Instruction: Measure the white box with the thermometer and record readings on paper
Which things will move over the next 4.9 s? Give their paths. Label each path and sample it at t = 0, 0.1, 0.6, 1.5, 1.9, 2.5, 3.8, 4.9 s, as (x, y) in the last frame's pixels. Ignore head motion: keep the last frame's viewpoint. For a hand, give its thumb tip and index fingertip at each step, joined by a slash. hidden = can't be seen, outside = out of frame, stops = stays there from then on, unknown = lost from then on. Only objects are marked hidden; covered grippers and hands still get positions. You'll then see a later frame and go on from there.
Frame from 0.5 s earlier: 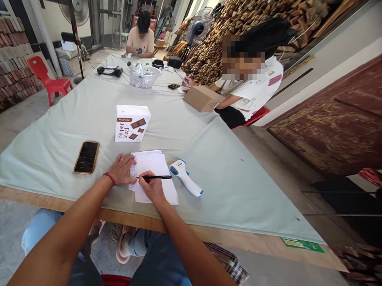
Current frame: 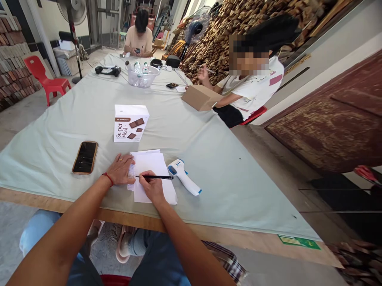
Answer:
white and blue infrared thermometer: (184, 176) (184, 176) (184, 176) (184, 176) (184, 176) (184, 176) (184, 176) (171, 155)
black pen: (155, 177) (155, 177) (154, 177) (155, 177) (154, 177) (156, 177) (150, 168) (150, 168)
right hand: (141, 176)/(140, 177) (140, 176)/(140, 177) (139, 176)/(139, 178) (141, 176)/(141, 177) (141, 177)/(141, 177) (142, 176)/(142, 177) (163, 168)/(158, 155) (165, 162)/(174, 153)

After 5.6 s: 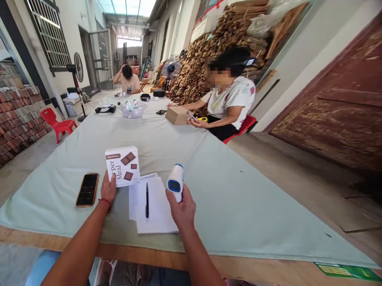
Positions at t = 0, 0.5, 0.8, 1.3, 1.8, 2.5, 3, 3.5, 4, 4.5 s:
white and blue infrared thermometer: (176, 183) (132, 189) (133, 189) (132, 186) (132, 187) (138, 189) (173, 188) (192, 190) (193, 189) (171, 187)
left hand: (113, 175)/(114, 172) (115, 176)/(112, 169) (115, 176)/(112, 169) (114, 176)/(112, 171) (114, 176)/(113, 171) (120, 183)/(111, 171) unknown
right hand: (165, 190)/(169, 184) (127, 191)/(131, 199) (127, 190)/(129, 199) (126, 190)/(128, 197) (126, 190)/(128, 198) (132, 193)/(134, 201) (164, 192)/(162, 201) (179, 193)/(178, 202) (180, 193)/(182, 201) (172, 194)/(174, 189)

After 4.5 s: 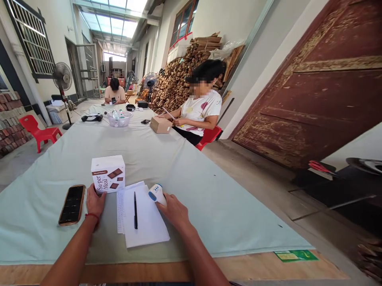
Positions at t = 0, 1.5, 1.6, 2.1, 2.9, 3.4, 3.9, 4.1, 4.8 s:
white and blue infrared thermometer: (158, 195) (168, 205) stops
black pen: (135, 211) (131, 207) (134, 201) (146, 207) (143, 217) stops
left hand: (103, 192)/(97, 184) (106, 201)/(105, 199) (108, 203)/(108, 200) (125, 228)/(123, 204) (128, 230)/(126, 208) stops
right hand: (160, 203)/(161, 198) (141, 206)/(135, 207) (142, 205)/(137, 204) (141, 204)/(136, 206) (131, 218)/(133, 220) stops

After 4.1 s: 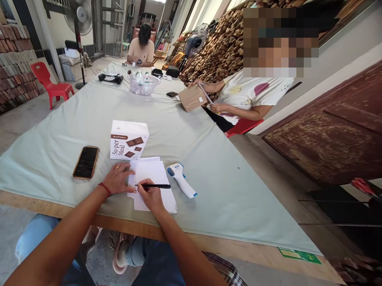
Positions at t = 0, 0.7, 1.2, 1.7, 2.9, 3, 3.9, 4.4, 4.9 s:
right hand: (138, 184)/(139, 186) (139, 185)/(140, 186) (139, 184)/(140, 186) (139, 185)/(140, 187) (140, 184)/(141, 186) (140, 185)/(141, 187) (141, 184)/(142, 186) (142, 184)/(143, 186) (157, 175)/(151, 166)

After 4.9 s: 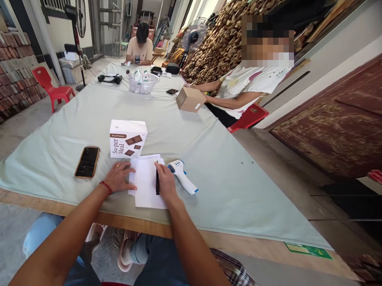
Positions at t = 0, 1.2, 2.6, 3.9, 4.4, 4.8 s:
white and blue infrared thermometer: (183, 177) (173, 163) (132, 166) (133, 164) (163, 160) (191, 166)
black pen: (158, 179) (146, 167) stops
left hand: (134, 190)/(134, 173) (120, 154)/(113, 141) (113, 152)/(115, 150) (123, 160)/(116, 150) (122, 159)/(108, 143) (121, 155)/(110, 143)
right hand: (157, 174)/(152, 165) (169, 172)/(182, 164) (125, 170)/(127, 174) (125, 169)/(127, 172) (154, 165)/(155, 169) (179, 167)/(176, 173)

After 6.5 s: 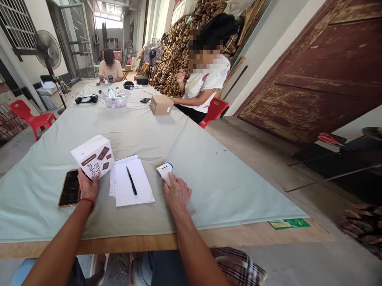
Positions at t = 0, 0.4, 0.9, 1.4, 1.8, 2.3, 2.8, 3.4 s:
white Super Meal box: (94, 157) (93, 158) (92, 155) (91, 153) stops
black pen: (131, 181) (131, 181) (131, 181) (131, 181) (131, 181) (130, 178) (134, 173) (143, 176)
right hand: (167, 184)/(168, 174) (149, 182)/(150, 173) (132, 194)/(132, 183) (132, 193)/(131, 183) (134, 191)/(134, 183) (139, 187)/(137, 187) (145, 179)/(143, 180) (158, 175)/(157, 177)

